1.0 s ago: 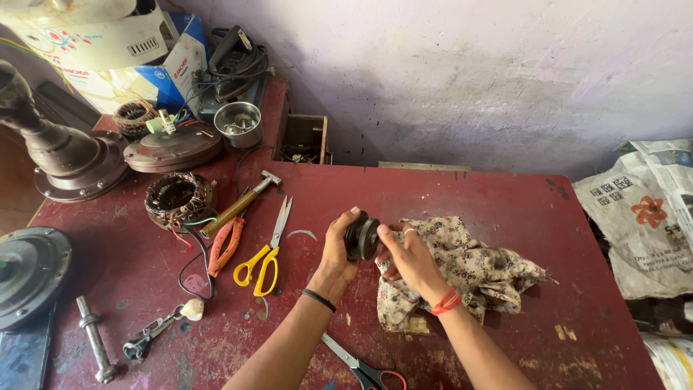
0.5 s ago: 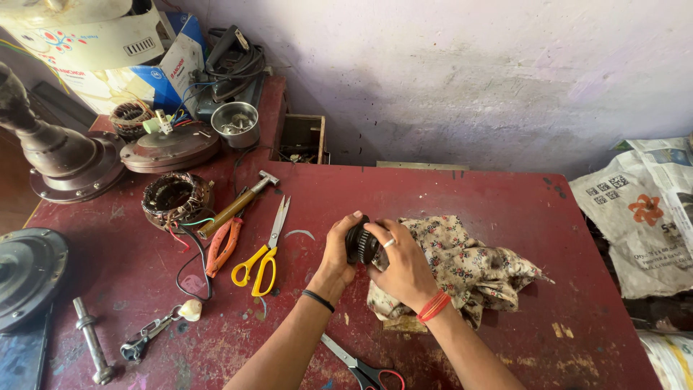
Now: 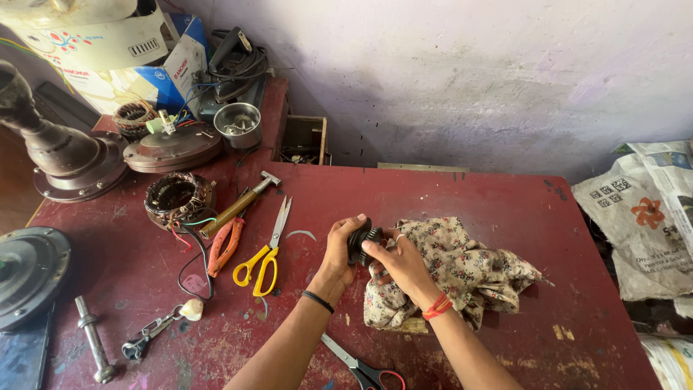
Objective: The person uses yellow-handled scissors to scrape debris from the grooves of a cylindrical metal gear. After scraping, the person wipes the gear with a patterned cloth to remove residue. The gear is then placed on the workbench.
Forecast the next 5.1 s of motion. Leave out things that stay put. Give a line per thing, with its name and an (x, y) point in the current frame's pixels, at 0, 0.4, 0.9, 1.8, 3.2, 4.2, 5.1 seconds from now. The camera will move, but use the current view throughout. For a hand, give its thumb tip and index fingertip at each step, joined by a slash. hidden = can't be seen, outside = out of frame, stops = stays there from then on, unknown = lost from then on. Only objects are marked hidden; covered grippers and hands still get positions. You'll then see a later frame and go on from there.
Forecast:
floral patterned cloth: (457, 271) (457, 271) (457, 271) (460, 264) (460, 259) (454, 252) (453, 260)
right hand: (367, 247)/(378, 238) (397, 224)/(380, 242) (375, 245)/(382, 235) (383, 283)/(398, 258) (407, 248)/(405, 239) (394, 276)/(386, 247) (373, 279)/(383, 256)

